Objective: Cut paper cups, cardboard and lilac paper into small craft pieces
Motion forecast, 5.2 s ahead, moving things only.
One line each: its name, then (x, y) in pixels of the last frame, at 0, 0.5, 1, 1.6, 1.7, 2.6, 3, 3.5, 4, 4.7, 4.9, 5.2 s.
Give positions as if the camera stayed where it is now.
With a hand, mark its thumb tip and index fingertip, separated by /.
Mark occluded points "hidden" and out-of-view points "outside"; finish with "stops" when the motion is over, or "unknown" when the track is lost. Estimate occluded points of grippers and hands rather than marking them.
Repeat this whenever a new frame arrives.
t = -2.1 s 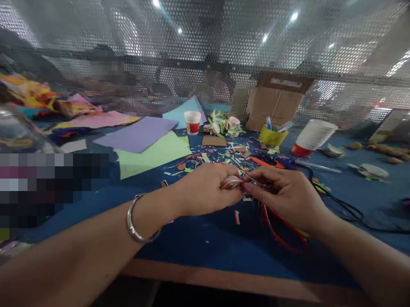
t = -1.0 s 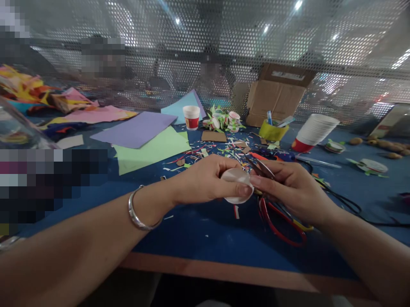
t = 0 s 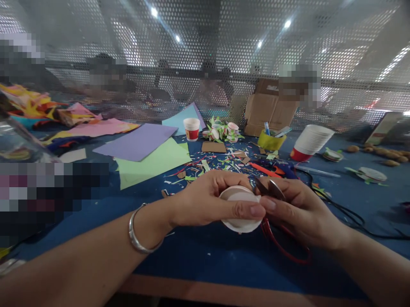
cut paper cup base with red stripe: (241, 210) (237, 205) (242, 196) (239, 185) (240, 187) (242, 196) (244, 189) (240, 185) (240, 190) (240, 192) stops
small metal snips: (268, 188) (268, 186) (268, 173) (259, 184) (260, 182) (268, 179) (280, 174) (257, 185) (257, 190) stops
left hand: (268, 225)/(251, 210) (263, 203)/(241, 207) (261, 202)/(249, 198) (249, 192)/(242, 192) (247, 193)/(240, 193) (249, 203)/(244, 207) (248, 194)/(244, 194) (244, 193)/(240, 196) (249, 196)/(236, 200) (246, 197)/(234, 201) (248, 198)/(237, 199) (252, 201)/(243, 200)
right hand: (258, 201)/(259, 212) (255, 201)/(252, 208) (260, 183)/(256, 192) (254, 191)/(254, 197) (258, 188)/(256, 192) (254, 192)/(255, 196) (280, 168)/(263, 177) (256, 194)/(255, 195) (256, 199)/(262, 204) (255, 195)/(266, 208) stops

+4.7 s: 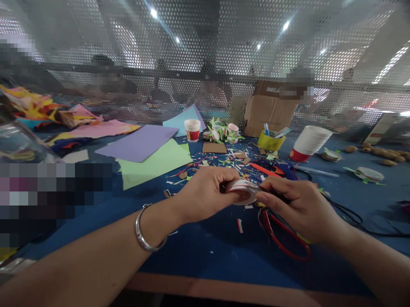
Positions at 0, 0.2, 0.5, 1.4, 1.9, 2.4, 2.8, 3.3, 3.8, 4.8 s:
cut paper cup base with red stripe: (242, 191) (243, 191) (242, 192) (240, 185) (240, 188) (231, 174) (229, 173) (230, 175) (232, 177) (230, 182)
small metal snips: (255, 188) (256, 188) (256, 188) (272, 185) (266, 184) (260, 183) (256, 182) (254, 184) stops
left hand: (247, 196)/(235, 200) (249, 197)/(238, 198) (252, 199)/(244, 199) (253, 190)/(243, 185) (256, 190)/(248, 187) (240, 181)/(237, 178) (235, 178)/(229, 179) (235, 180)/(231, 179) (237, 182)/(230, 183) (249, 191)/(239, 182)
right hand: (255, 194)/(267, 206) (257, 193)/(270, 207) (256, 193)/(269, 207) (267, 169)/(270, 186) (256, 180)/(259, 190) (259, 176)/(260, 189) (250, 185)/(254, 196) (250, 188)/(257, 203) (253, 186)/(265, 204) (255, 191)/(262, 202)

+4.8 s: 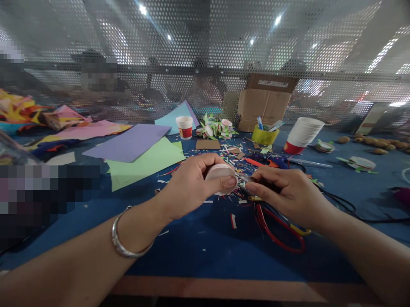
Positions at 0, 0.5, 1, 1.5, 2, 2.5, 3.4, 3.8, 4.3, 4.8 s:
cut paper cup base with red stripe: (220, 177) (221, 177) (228, 186) (216, 204) (223, 187) (229, 183) (229, 185) (229, 189) stops
small metal snips: (247, 181) (246, 179) (249, 182) (246, 200) (252, 188) (249, 185) (248, 188) (247, 187) (246, 184) (244, 186)
left hand: (240, 185)/(230, 178) (232, 179)/(226, 179) (223, 180)/(229, 178) (235, 218)/(225, 205) (242, 192)/(229, 184) (246, 188)/(227, 185) (244, 195)/(234, 191) (246, 196)/(227, 193) (244, 193)/(227, 192) (241, 193)/(225, 191)
right hand: (246, 185)/(255, 196) (246, 184)/(256, 195) (248, 188)/(259, 200) (244, 215)/(264, 223) (247, 192)/(257, 199) (245, 195)/(255, 196) (245, 198)/(254, 200) (243, 197)/(254, 199) (241, 194)/(252, 198) (241, 194)/(250, 198)

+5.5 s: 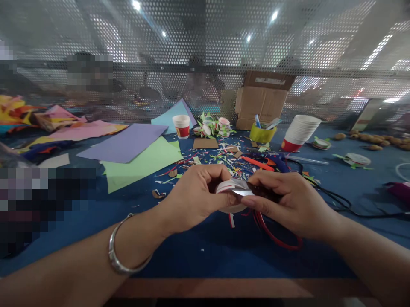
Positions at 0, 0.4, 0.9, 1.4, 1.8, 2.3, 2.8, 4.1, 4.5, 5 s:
small metal snips: (245, 188) (243, 189) (247, 190) (245, 182) (246, 181) (249, 186) (250, 184) (252, 180) (246, 177) (247, 178)
left hand: (251, 199)/(230, 195) (245, 202)/(231, 197) (248, 198)/(229, 197) (247, 193)/(227, 189) (248, 190)/(226, 188) (250, 195)/(230, 194) (252, 194)/(233, 192) (244, 177)/(231, 183) (246, 181)/(233, 186) (247, 182)/(233, 187)
right hand: (241, 198)/(253, 203) (241, 200)/(256, 207) (242, 199)/(257, 205) (245, 190)/(259, 200) (245, 191)/(258, 199) (247, 194)/(260, 202) (247, 195)/(262, 200) (249, 180)/(250, 190) (247, 187)/(246, 190) (246, 188)/(247, 187)

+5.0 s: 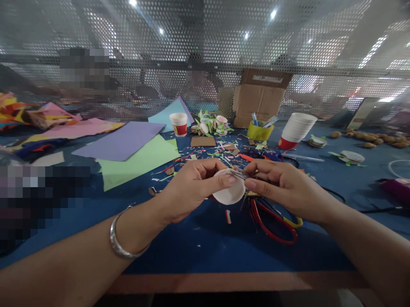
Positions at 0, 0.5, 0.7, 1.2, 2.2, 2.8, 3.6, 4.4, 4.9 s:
cut paper cup base with red stripe: (229, 187) (229, 188) (229, 187) (225, 192) (222, 193) (224, 191) (220, 180) (226, 183) (227, 182)
small metal snips: (243, 175) (243, 176) (243, 175) (243, 180) (241, 181) (242, 179) (251, 170) (254, 176) (250, 176)
left hand: (242, 179)/(229, 184) (242, 180)/(232, 184) (243, 180)/(232, 183) (241, 187)/(226, 190) (242, 184)/(228, 190) (242, 185)/(227, 188) (238, 183)/(228, 179) (243, 182)/(238, 186) (242, 179)/(238, 185)
right hand: (242, 184)/(243, 184) (243, 185)/(243, 184) (242, 183)/(244, 187) (242, 191)/(242, 188) (242, 188)/(242, 190) (242, 187)/(240, 186) (246, 176)/(246, 174) (240, 184)/(243, 187) (243, 183)/(244, 187)

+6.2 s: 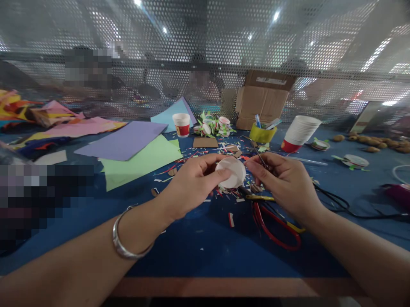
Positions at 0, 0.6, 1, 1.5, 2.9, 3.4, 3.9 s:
cut paper cup base with red stripe: (230, 172) (231, 175) (229, 167) (224, 165) (227, 169) (227, 169) (225, 164)
small metal snips: (263, 161) (259, 168) (266, 163) (249, 168) hidden hidden hidden
left hand: (235, 171)/(238, 163) (239, 168)/(238, 168) (228, 156)/(234, 159) (236, 184)/(232, 154) (234, 183)/(240, 159) (231, 181)/(241, 160) (228, 173)/(239, 145)
right hand: (246, 163)/(247, 170) (242, 172)/(242, 175) (247, 165)/(248, 170) (250, 165)/(245, 176) (243, 180)/(253, 199) (244, 181)/(258, 201) (245, 183)/(265, 200)

